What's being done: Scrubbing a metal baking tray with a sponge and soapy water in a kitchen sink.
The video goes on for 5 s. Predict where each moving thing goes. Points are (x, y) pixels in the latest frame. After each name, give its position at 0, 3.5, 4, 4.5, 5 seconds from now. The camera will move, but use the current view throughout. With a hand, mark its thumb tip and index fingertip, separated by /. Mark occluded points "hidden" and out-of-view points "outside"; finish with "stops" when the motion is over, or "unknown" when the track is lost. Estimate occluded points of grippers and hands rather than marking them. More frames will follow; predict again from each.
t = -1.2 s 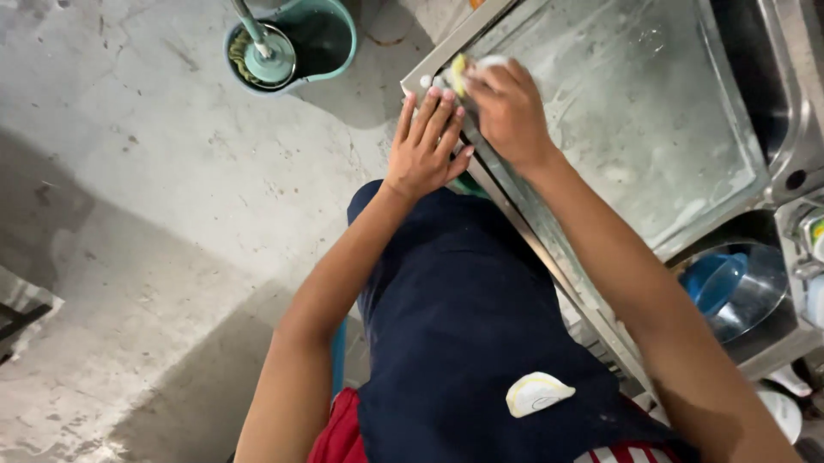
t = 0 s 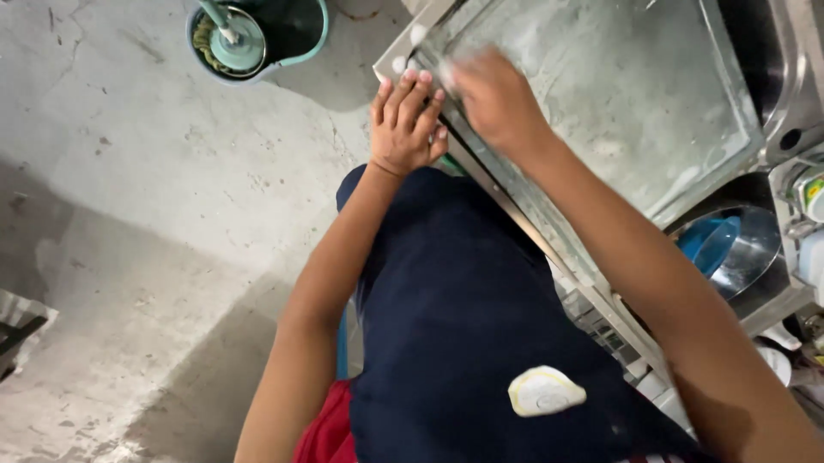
yellow soapy sponge: (457, 71) (578, 210) (510, 122) (479, 87) (442, 44)
right hand: (472, 91)/(451, 73) (588, 219)/(575, 213) (523, 119)/(506, 109) unknown

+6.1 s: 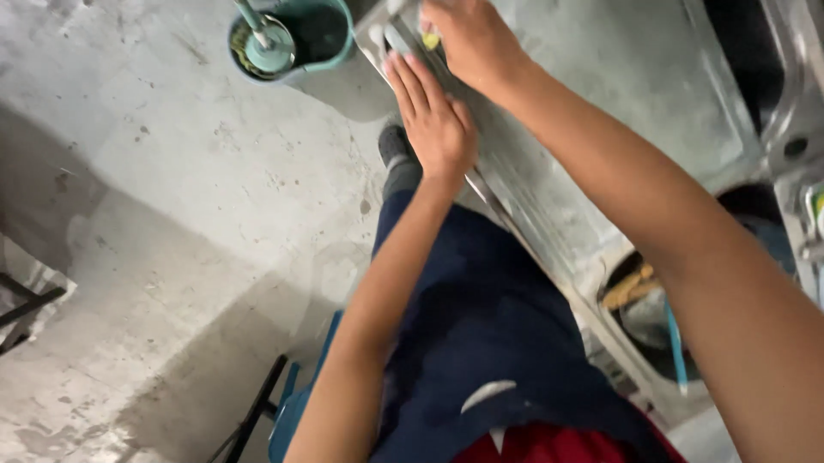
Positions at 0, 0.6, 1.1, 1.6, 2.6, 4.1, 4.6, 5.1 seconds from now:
yellow soapy sponge: (431, 37) (581, 243) (443, 39) (489, 69) (488, 83) (479, 85) (614, 44) (681, 15)
left hand: (449, 102)/(414, 58) (446, 95)/(417, 47) (451, 99)/(419, 53) (467, 103)/(452, 40) (459, 175)/(469, 105) (455, 174)/(464, 114) (460, 176)/(466, 117) (463, 173)/(467, 113)
right hand: (444, 42)/(436, 35) (589, 255)/(575, 245) (453, 51)/(451, 42) (485, 109)/(483, 76) (484, 107)/(477, 91) (477, 119)/(477, 110) (583, 81)/(605, 47) (632, 52)/(673, 9)

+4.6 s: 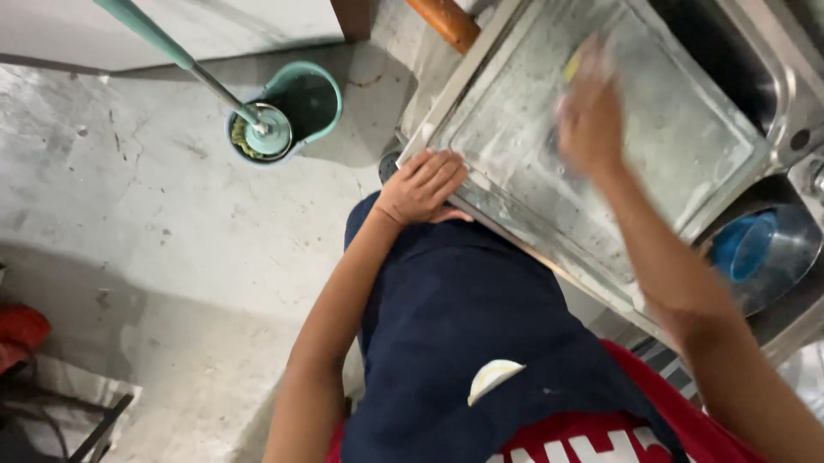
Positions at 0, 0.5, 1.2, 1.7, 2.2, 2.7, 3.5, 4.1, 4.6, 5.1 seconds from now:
yellow soapy sponge: (579, 63) (630, 27) (646, 50) (649, 68) (547, 196) (595, 173) (629, 184) (593, 235) (615, 224) (636, 214)
left hand: (472, 217)/(464, 166) (475, 211)/(464, 162) (474, 213)/(465, 160) (477, 206)/(467, 155) (475, 203)/(465, 153) (475, 196)/(467, 147) (558, 186)/(563, 135) (538, 182)/(555, 134) (534, 179)/(550, 133) (541, 181)/(553, 128)
right hand: (562, 101)/(572, 67) (597, 67)/(621, 24) (599, 89)/(635, 49) (614, 105)/(626, 104) (553, 226)/(547, 204) (589, 197)/(603, 157) (576, 187)/(624, 161) (545, 259)/(577, 226) unknown

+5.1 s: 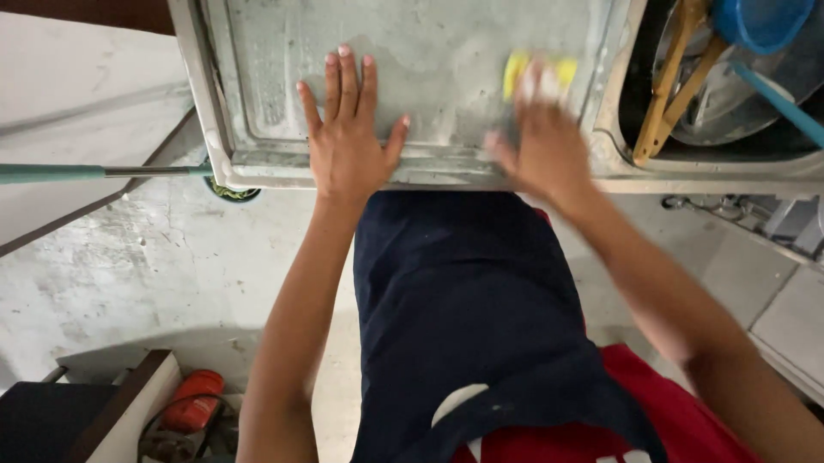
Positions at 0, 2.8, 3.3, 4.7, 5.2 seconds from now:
yellow soapy sponge: (539, 77) hidden (566, 91) (622, 7) hidden
left hand: (406, 116)/(367, 58) (434, 64)/(364, 27) (432, 65)/(362, 31) (452, 69)/(376, 21) (453, 72)/(378, 17)

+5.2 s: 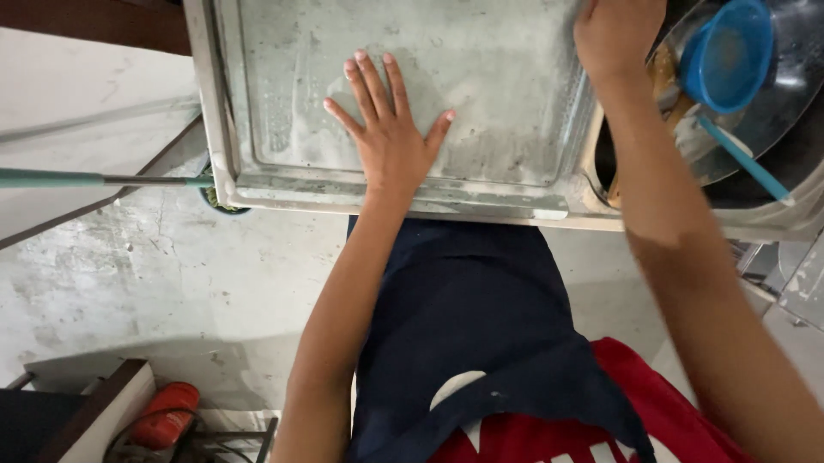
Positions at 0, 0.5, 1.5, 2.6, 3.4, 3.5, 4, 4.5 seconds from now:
left hand: (453, 110)/(387, 60) (453, 108)/(387, 59) (441, 151)/(406, 79) (431, 142)/(419, 91) (326, 185)/(300, 136) (326, 182)/(296, 135) (298, 143)/(242, 124) (310, 139)/(252, 116)

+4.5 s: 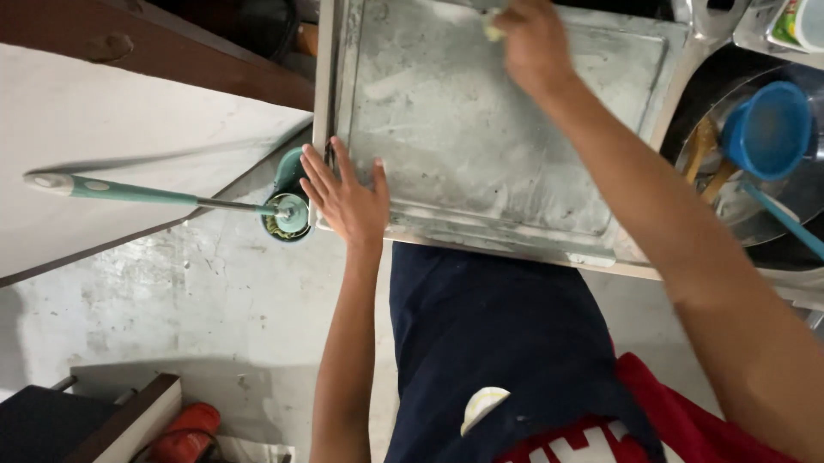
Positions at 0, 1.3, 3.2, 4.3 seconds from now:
yellow soapy sponge: (496, 24) (493, 23) hidden (377, 106)
left hand: (377, 162)/(334, 138) (382, 153)/(335, 130) (342, 159)/(328, 128) (335, 160)/(314, 127)
right hand: (511, 33)/(498, 23) (528, 32)/(520, 24) unknown

